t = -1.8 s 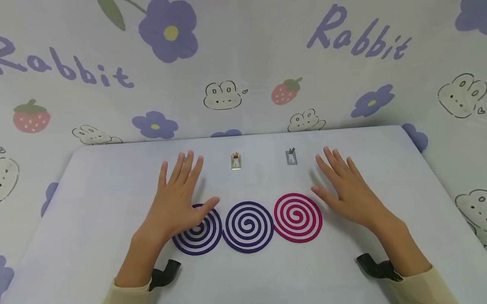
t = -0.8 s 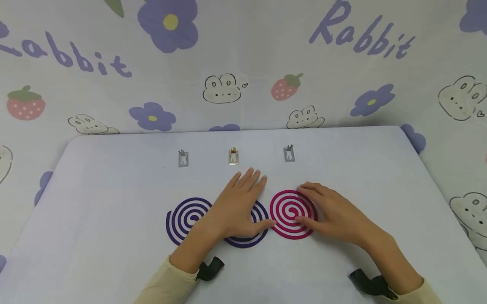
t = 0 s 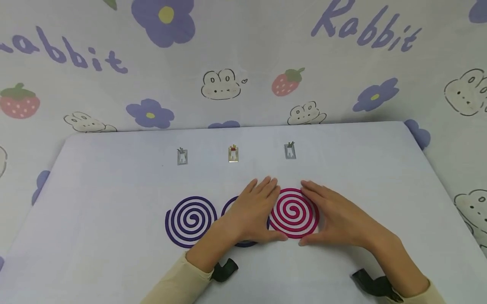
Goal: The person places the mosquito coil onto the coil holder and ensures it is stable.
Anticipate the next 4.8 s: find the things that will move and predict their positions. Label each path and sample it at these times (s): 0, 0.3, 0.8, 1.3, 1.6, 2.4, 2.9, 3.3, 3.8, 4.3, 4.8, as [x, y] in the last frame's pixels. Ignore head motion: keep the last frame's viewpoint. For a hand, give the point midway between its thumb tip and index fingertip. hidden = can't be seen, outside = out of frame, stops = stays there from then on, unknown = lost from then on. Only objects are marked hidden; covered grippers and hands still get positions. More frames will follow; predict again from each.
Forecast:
pink mosquito coil: [294, 213] [294, 212] [294, 210] [292, 192] [290, 179] [293, 148] [294, 143] stops
right hand: [298, 209] [298, 208] [299, 206] [296, 191] [295, 178] [298, 150] [300, 144] [300, 142] [300, 137] [299, 133] [300, 131]

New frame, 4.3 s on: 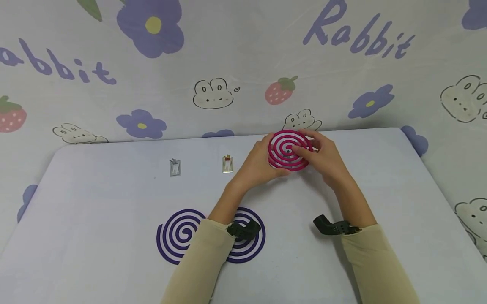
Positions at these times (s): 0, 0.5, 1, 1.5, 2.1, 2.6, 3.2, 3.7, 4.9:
left hand: [283, 153] [277, 144] [277, 146] [278, 146] stops

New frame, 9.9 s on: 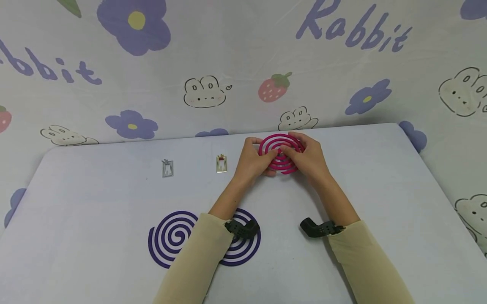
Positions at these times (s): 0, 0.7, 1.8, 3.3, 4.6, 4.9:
left hand: [272, 147] [271, 148] [272, 143] [267, 144] [227, 225] [226, 227]
right hand: [286, 141] [285, 141] [288, 144] [291, 136] [246, 213] [243, 223]

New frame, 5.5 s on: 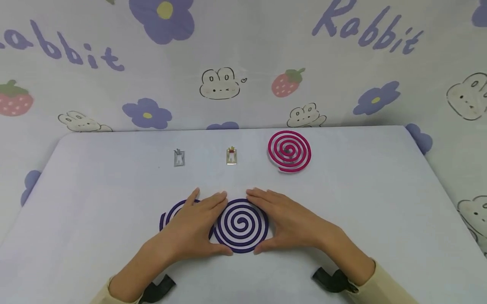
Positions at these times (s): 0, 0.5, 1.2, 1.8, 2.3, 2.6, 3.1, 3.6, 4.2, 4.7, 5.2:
purple mosquito coil: [241, 225] [242, 224] [241, 221] [239, 203] [233, 175] [230, 164] [232, 144] [232, 139] [234, 141] [233, 146] [233, 148]
left hand: [236, 219] [236, 219] [237, 216] [233, 200] [227, 175] [226, 167] [230, 148] [229, 144] [224, 134] [228, 141] [229, 142]
right hand: [254, 217] [253, 216] [253, 215] [251, 199] [246, 175] [244, 165] [246, 139] [244, 131] [245, 132] [245, 134] [243, 136]

